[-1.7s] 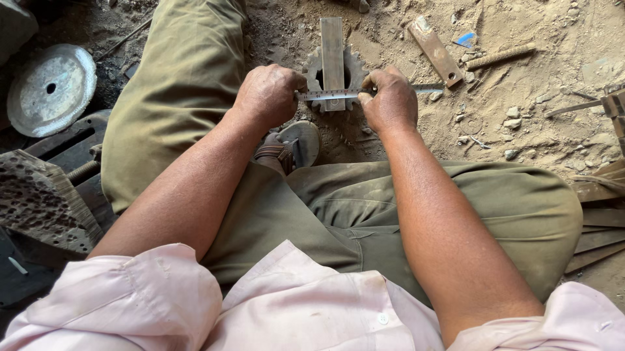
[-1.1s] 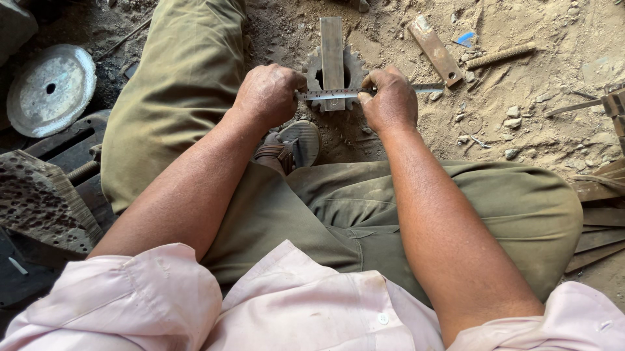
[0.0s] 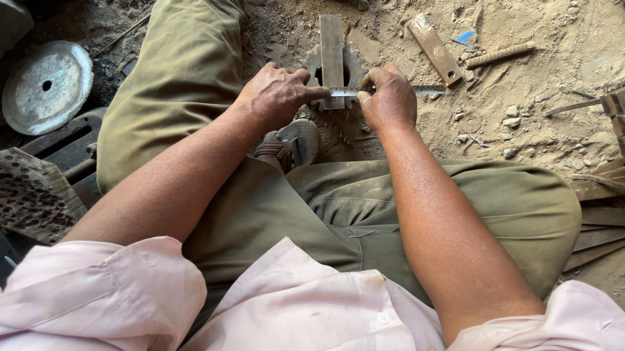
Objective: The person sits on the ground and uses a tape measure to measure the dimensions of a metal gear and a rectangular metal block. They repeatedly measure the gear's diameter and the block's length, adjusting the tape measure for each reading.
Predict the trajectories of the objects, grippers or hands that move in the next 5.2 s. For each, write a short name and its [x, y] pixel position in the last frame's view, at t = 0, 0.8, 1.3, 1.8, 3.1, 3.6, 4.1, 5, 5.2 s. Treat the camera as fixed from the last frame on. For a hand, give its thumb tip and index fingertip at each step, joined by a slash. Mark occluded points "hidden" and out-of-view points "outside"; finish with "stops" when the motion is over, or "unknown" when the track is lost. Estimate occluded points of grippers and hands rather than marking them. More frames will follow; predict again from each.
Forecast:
red tape measure: [346, 92] [340, 94] [338, 95] [338, 94] [317, 11] [376, 53] [359, 87] [354, 84] [353, 86]
flat rectangular metal bar: [332, 60] [332, 60] [332, 60] [332, 60] [333, 63] [319, 92] stops
left hand: [298, 97]/[332, 91] [304, 103]/[321, 99] [305, 103]/[325, 99] [306, 104]/[326, 98] [276, 45]/[291, 37] [289, 85]/[304, 68] [297, 80]/[311, 84] stops
right hand: [357, 98]/[363, 92] [338, 109]/[342, 106] [338, 106]/[339, 103] [339, 105]/[339, 103] [322, 116]/[351, 107] [345, 107]/[349, 85] [388, 116]/[398, 109] [394, 94]/[392, 91] [394, 91]/[393, 88]

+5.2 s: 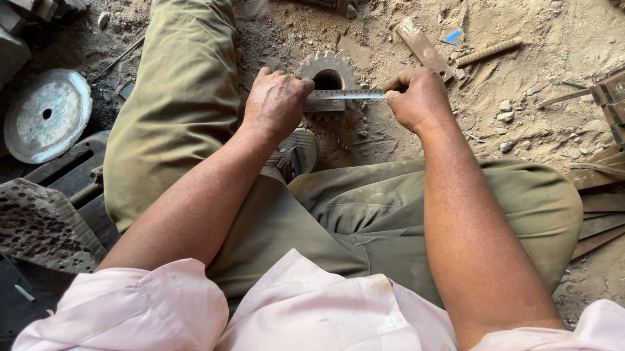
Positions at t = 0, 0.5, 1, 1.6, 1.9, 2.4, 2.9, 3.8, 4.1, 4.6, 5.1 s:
red tape measure: [347, 95] [347, 94] [336, 93] [327, 93] [326, 92] [326, 94] [314, 67] outside outside outside outside
flat rectangular metal bar: [314, 105] [314, 105] [314, 105] [314, 105] [314, 105] [314, 105] [314, 105] [483, 44] outside hidden hidden
left hand: [292, 94]/[303, 97] [295, 91]/[303, 96] [294, 93]/[302, 96] [294, 93]/[302, 97] [294, 92]/[303, 96] [293, 93]/[302, 97] [279, 67]/[300, 75] [252, 44]/[246, 32] [266, 61]/[263, 55] [287, 59]/[278, 44] [253, 32]/[244, 24]
right hand: [387, 97]/[385, 93] [391, 85]/[386, 80] [350, 99]/[348, 94] [338, 102]/[339, 99] [339, 102]/[339, 99] [339, 103]/[337, 104] [373, 69]/[367, 64] [467, 67]/[478, 64] outside outside [357, 27]/outside

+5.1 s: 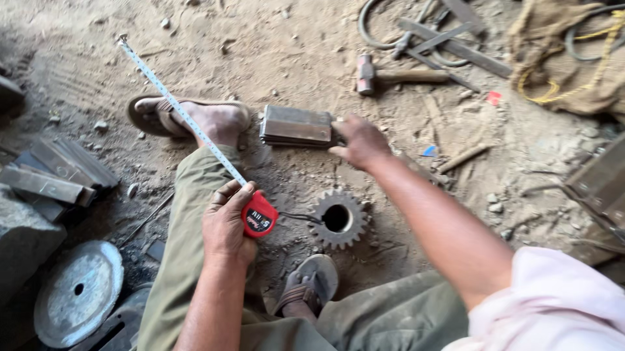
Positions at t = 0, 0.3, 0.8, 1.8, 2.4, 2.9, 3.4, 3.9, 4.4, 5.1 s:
red tape measure: [217, 154] [200, 146] [231, 144] [359, 215] [344, 223] [345, 222] [345, 220] [344, 221] [345, 217] [342, 215]
flat rectangular metal bar: hidden [288, 112] [309, 162] [318, 212] stops
left hand: [248, 188]/[240, 181] [236, 182]/[230, 175] [248, 182]/[240, 173] [299, 235]/[310, 228] [297, 237]/[310, 227] [297, 235]/[311, 225] [301, 234]/[311, 226] [307, 239]/[312, 232] [290, 235]/[301, 226] [291, 232]/[305, 227]
right hand: [332, 154]/[336, 125] [309, 140]/[309, 124] [322, 182]/[332, 174] [376, 221]/[382, 219] [377, 212]/[371, 208] [372, 214]/[364, 212] [365, 213]/[360, 210] [350, 224]/[350, 218] [361, 214]/[366, 212] [361, 215]/[363, 204]

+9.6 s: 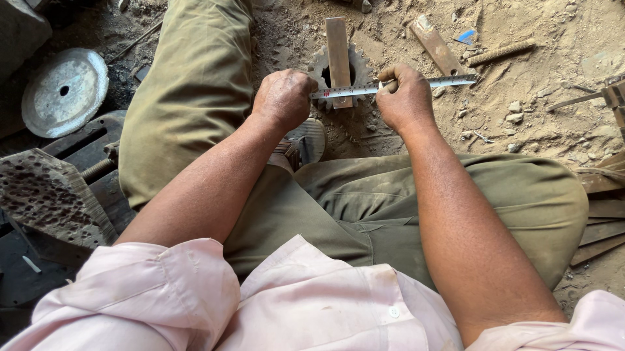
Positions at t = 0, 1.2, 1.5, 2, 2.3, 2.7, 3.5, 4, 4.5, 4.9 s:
red tape measure: [358, 91] [344, 90] [343, 90] [339, 90] [338, 90] [339, 89] [371, 19] [385, 82] [378, 83] [378, 84]
flat rectangular metal bar: [339, 61] [339, 61] [339, 61] [339, 61] [339, 61] [339, 61] [328, 80] [340, 83] stops
small white chalk piece: [381, 85] [343, 98] [344, 97] hidden hidden hidden hidden hidden hidden hidden
left hand: [300, 94]/[316, 91] [299, 93]/[314, 92] [299, 94]/[314, 91] [299, 93]/[313, 92] [299, 94]/[313, 93] [299, 88]/[312, 90] [291, 72]/[292, 63] [317, 59]/[326, 65] [319, 56]/[329, 61] [318, 59]/[332, 62]
right hand: [388, 91]/[382, 82] [348, 103]/[348, 102] [348, 102]/[348, 100] [346, 101]/[344, 103] [346, 103]/[345, 104] [360, 89]/[356, 94] [351, 106]/[349, 82] [415, 128]/[425, 121] [418, 110]/[424, 110] [425, 97]/[425, 96]

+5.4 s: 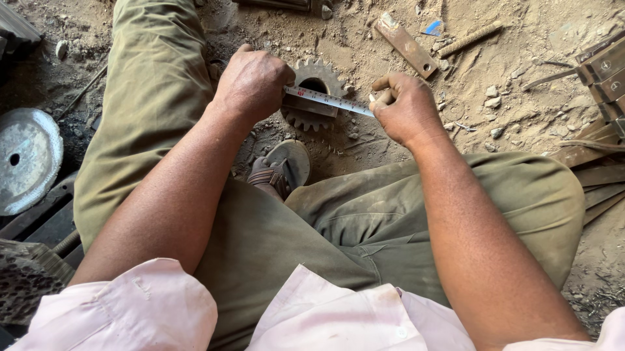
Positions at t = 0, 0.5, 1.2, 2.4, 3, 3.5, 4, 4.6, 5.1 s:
red tape measure: [332, 101] [330, 101] [320, 98] [317, 97] [323, 98] [215, 97] [236, 77] [237, 50] [233, 38]
flat rectangular metal bar: [304, 105] [304, 105] [304, 105] [304, 105] [304, 105] [294, 84] [542, 37] hidden hidden
small white chalk piece: [372, 98] [349, 101] [332, 108] [331, 107] [361, 78] hidden hidden hidden hidden
left hand: [276, 87]/[290, 88] [274, 85]/[289, 86] [272, 87]/[285, 87] [272, 89]/[285, 86] [273, 81]/[284, 81] [206, 53]/[199, 38] [235, 103]/[233, 82] [251, 117]/[257, 95] [263, 97]/[260, 92]
right hand: [379, 105]/[376, 94] [350, 109]/[351, 107] [333, 116]/[336, 113] [332, 114]/[335, 115] [363, 87]/[361, 84] [302, 103]/[310, 81] [540, 37]/[548, 46] outside [375, 3]/outside

